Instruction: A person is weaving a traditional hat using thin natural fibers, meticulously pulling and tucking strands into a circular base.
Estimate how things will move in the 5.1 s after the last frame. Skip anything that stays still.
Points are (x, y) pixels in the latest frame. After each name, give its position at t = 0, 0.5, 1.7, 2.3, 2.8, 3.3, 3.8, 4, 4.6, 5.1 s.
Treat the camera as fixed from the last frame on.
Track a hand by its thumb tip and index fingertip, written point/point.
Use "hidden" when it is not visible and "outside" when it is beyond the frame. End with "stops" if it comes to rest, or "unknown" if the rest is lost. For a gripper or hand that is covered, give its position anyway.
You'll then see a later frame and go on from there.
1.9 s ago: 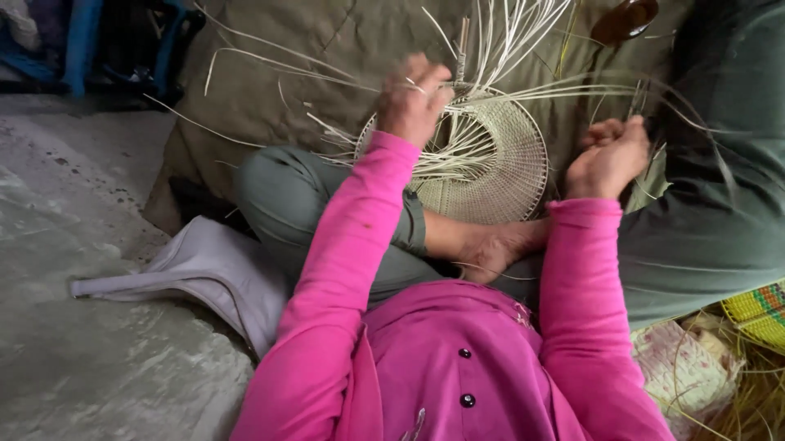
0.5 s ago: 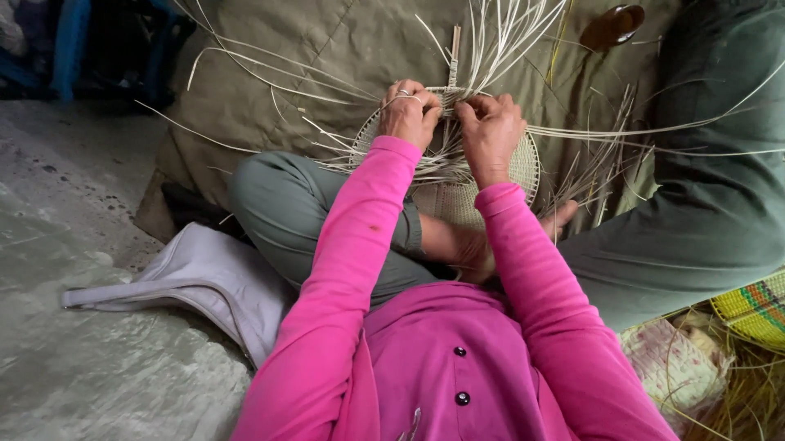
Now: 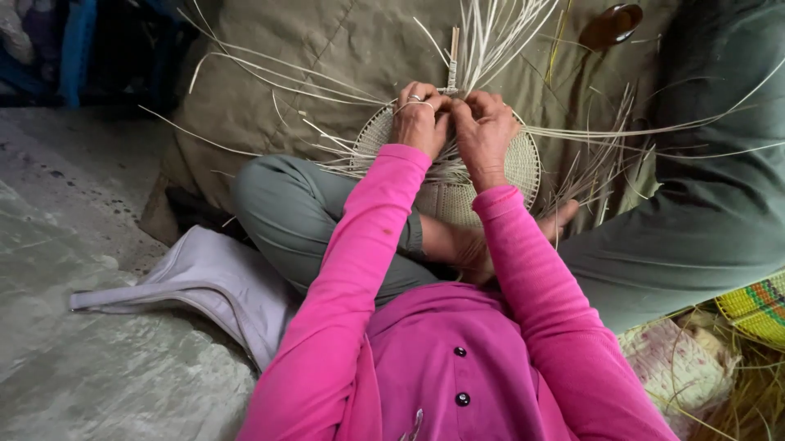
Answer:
left hand: (444, 117)/(447, 107) (442, 104)/(439, 103) (439, 101)/(440, 94) (455, 107)/(449, 107) (448, 108)/(445, 107) (413, 82)/(415, 79) (464, 102)/(453, 92) (468, 90)/(456, 87) (473, 77)/(475, 71) (468, 78)/(471, 70)
right hand: (456, 101)/(459, 107) (485, 57)/(474, 52) (466, 135)/(467, 134) (465, 140)/(465, 126) (468, 144)/(467, 127) (467, 135)/(461, 106) (456, 152)/(450, 123) (450, 135)/(446, 116) (450, 119)/(455, 115) (448, 118)/(453, 108)

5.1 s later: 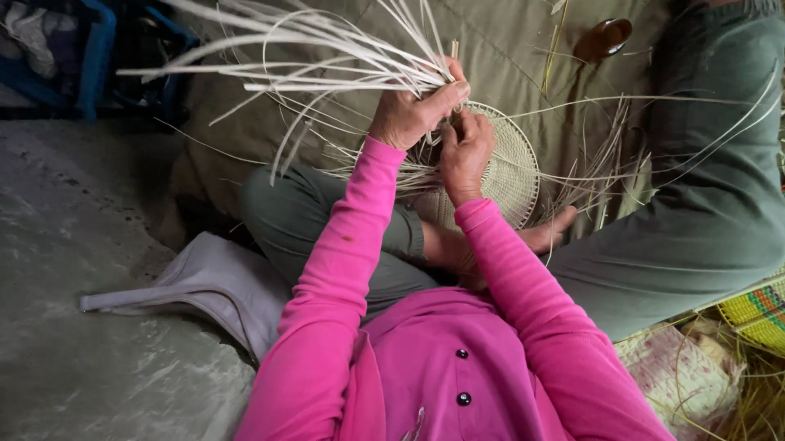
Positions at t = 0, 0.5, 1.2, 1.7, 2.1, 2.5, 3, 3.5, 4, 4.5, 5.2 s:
left hand: (459, 90)/(463, 82) (466, 99)/(467, 87) (450, 78)/(454, 69) (469, 94)/(464, 95) (478, 96)/(466, 95) (468, 116)/(476, 94) (444, 108)/(446, 100) (453, 97)/(453, 87) (460, 88)/(457, 83) (438, 110)/(436, 78) (449, 117)/(438, 109)
right hand: (446, 127)/(450, 119) (447, 125)/(447, 122) (445, 121)/(445, 126) (447, 119)/(446, 122) (448, 125)/(450, 122) (488, 117)/(488, 112) (726, 75)/(720, 68) (483, 102)/(475, 101) (455, 113)/(457, 115) (458, 117)/(456, 119) (423, 107)/(439, 113)

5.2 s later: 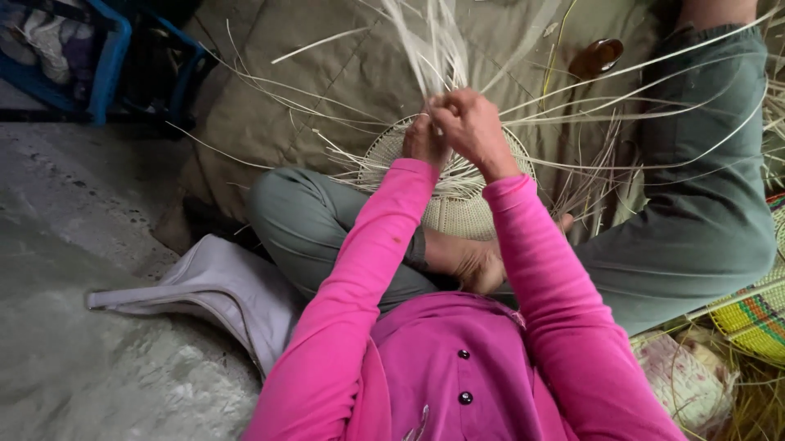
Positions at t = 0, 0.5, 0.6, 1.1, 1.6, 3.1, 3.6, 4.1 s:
left hand: (454, 125)/(443, 117) (448, 123)/(441, 98) (449, 125)/(440, 100) (447, 121)/(443, 106) (435, 112)/(439, 108) (471, 104)/(468, 93) (468, 100)/(469, 89) (472, 123)/(486, 94)
right hand: (430, 113)/(445, 119) (469, 121)/(467, 122) (469, 128)/(470, 127) (469, 147)/(471, 137) (471, 145)/(471, 135) (452, 125)/(456, 127) (456, 127)/(456, 126) (506, 119)/(507, 114)

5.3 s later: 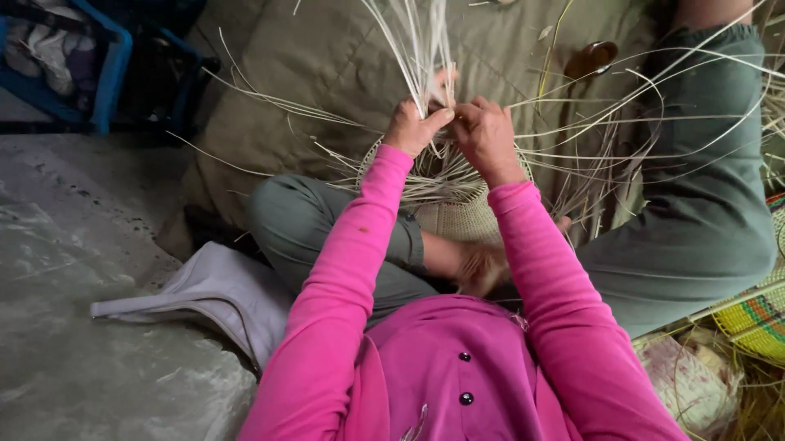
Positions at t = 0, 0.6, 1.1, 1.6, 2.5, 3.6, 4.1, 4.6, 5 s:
left hand: (447, 117)/(451, 73) (441, 109)/(440, 114) (304, 60)/(307, 59) (210, 5)/(179, 1) (443, 119)/(435, 118) (434, 122)/(430, 120) (430, 127)/(430, 125) (429, 129)/(429, 126) (429, 121)/(430, 123)
right hand: (455, 119)/(453, 116) (422, 111)/(420, 105) (565, 102)/(563, 121) (720, 35)/(695, 54) (445, 107)/(464, 122) (452, 115)/(461, 116) (452, 93)/(461, 111) (440, 112)/(462, 115) (470, 92)/(483, 112)

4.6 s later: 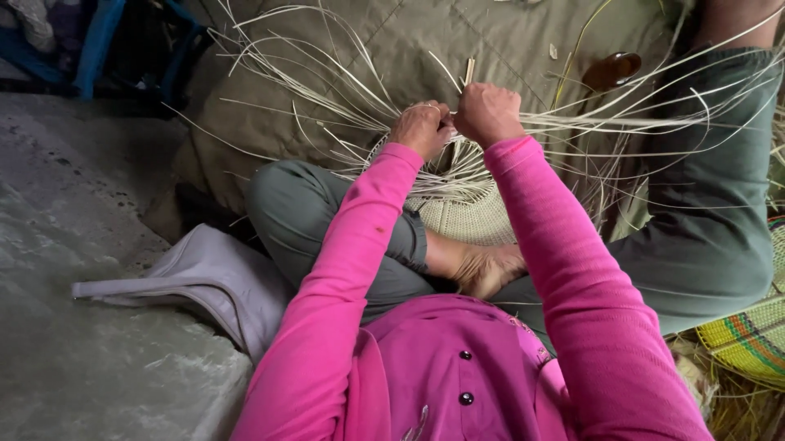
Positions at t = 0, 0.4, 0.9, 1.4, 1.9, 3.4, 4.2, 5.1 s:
left hand: (443, 130)/(442, 127) (443, 122)/(443, 124) (451, 118)/(443, 121) (449, 116)/(445, 119) (455, 112)/(427, 132) (444, 127)/(449, 120) (446, 119)/(449, 122) (445, 103)/(454, 104)
right hand: (455, 114)/(476, 119) (487, 96)/(497, 118) (465, 114)/(475, 119) (471, 114)/(474, 117) (494, 123)/(504, 119) (479, 110)/(483, 128) (492, 104)/(495, 130) (480, 112)/(478, 112)

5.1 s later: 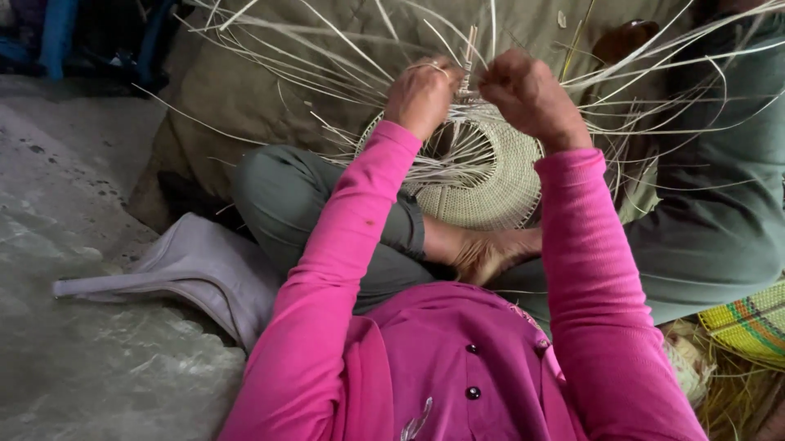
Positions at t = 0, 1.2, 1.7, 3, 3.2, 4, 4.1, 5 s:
left hand: (446, 80)/(456, 81) (472, 83)/(471, 79) (467, 88)/(472, 84) (450, 65)/(455, 61) (419, 80)/(421, 75) (454, 89)/(443, 80) (456, 90)/(437, 90) (445, 91)/(439, 94)
right hand: (484, 90)/(482, 90) (464, 102)/(463, 106) (464, 104)/(461, 104) (758, 96)/(763, 95) (614, 87)/(646, 63) (481, 82)/(494, 109) (468, 86)/(484, 106) (498, 75)/(507, 99)

